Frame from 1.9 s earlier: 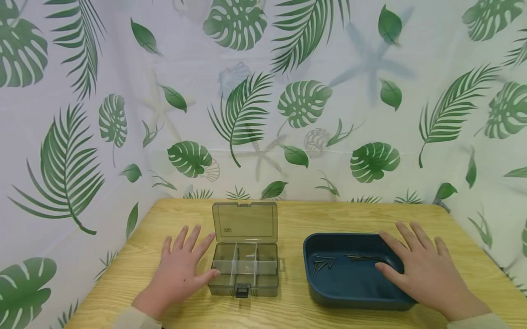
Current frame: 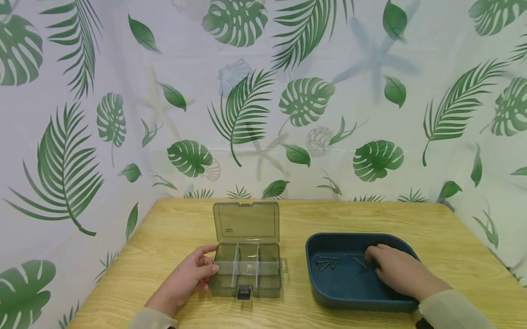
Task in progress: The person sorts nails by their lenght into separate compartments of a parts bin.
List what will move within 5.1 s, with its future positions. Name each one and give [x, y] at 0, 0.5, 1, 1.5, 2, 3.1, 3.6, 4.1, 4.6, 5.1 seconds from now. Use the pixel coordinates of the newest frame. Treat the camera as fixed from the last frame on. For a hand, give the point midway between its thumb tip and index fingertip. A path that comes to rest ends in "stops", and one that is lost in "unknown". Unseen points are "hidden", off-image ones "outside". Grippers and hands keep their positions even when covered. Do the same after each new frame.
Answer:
dark metal nail: [362, 264] [366, 266] [365, 260] [345, 250] [306, 254] [262, 261] [269, 288] stops
right hand: [368, 258] [371, 256] [365, 251] [343, 240] [307, 245] [268, 250] [277, 248] [317, 244] [355, 249] [361, 258]

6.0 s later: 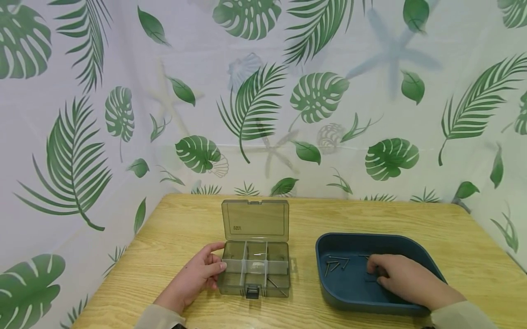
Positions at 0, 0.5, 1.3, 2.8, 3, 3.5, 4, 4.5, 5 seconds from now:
dark metal nail: [375, 273] [372, 278] [367, 266] [283, 262] [279, 266] [273, 282] stops
right hand: [371, 267] [373, 269] [365, 259] [290, 254] [286, 253] [293, 251] [323, 245] [358, 251] [347, 257]

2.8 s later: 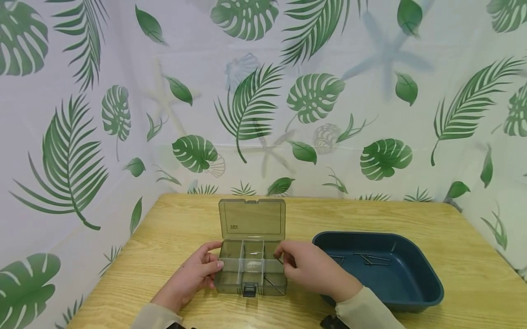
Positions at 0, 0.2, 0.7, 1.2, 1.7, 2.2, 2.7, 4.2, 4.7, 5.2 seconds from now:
dark metal nail: [279, 260] [275, 265] [270, 281] stops
dark metal nail: [333, 256] [333, 256] [333, 256] [333, 256] [333, 256] [333, 256] [337, 256] [359, 269] [359, 265] [337, 260]
right hand: [286, 252] [283, 251] [290, 249] [319, 244] [353, 250] [343, 256] [345, 257] [362, 260] [360, 258] [338, 250]

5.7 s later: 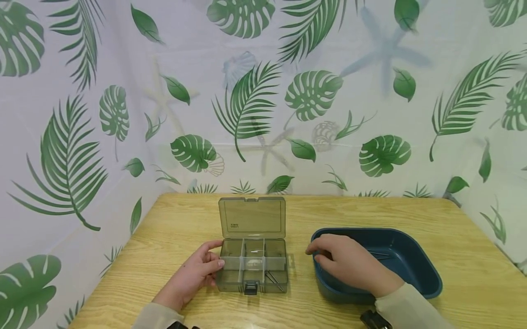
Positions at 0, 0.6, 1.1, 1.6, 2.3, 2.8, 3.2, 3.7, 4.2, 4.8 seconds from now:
dark metal nail: [311, 255] [276, 260] [273, 277] [273, 277] [273, 277] [273, 277] [273, 277] [273, 277] [273, 277] hidden
dark metal nail: hidden [378, 255] [378, 255] [378, 255] hidden hidden [375, 256] [373, 262] [369, 263] [368, 256]
right hand: [314, 246] [282, 249] [278, 251] [302, 245] [360, 247] [361, 249] [374, 252] [375, 255] [374, 255] [366, 247]

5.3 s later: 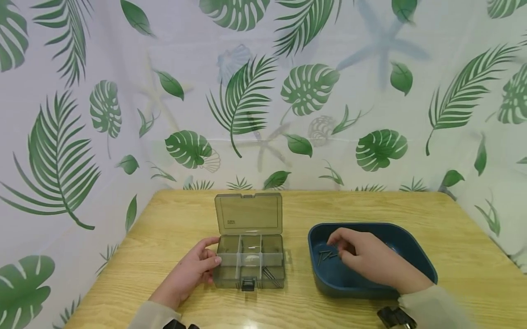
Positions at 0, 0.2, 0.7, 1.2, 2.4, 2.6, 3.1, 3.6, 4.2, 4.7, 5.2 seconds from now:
dark metal nail: [336, 253] [312, 252] [282, 255] [275, 258] [271, 276] [271, 276] [271, 276] [271, 276] [271, 276] [271, 276] hidden
long dark metal nail: hidden hidden [370, 255] [370, 255] [370, 255] [370, 255] [370, 255] [367, 253] [360, 249] [346, 243] [318, 242]
right hand: [335, 240] [315, 242] [289, 247] [283, 244] [342, 238] [356, 239] [365, 246] [366, 244] [358, 239] [346, 237] [318, 234]

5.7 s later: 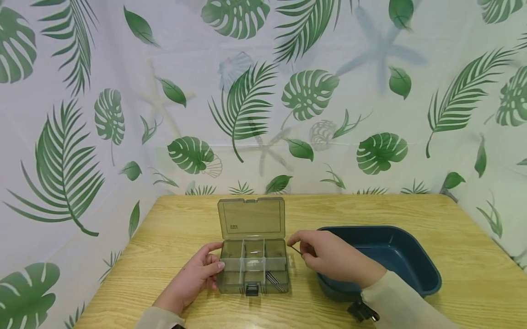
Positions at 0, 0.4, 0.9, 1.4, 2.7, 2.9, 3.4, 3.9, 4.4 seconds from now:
long dark metal nail: [296, 249] [283, 243] [274, 238] [277, 255] stops
right hand: [300, 242] [288, 237] [280, 231] [289, 231] [355, 242] [359, 245] [362, 250] [372, 253] [377, 249]

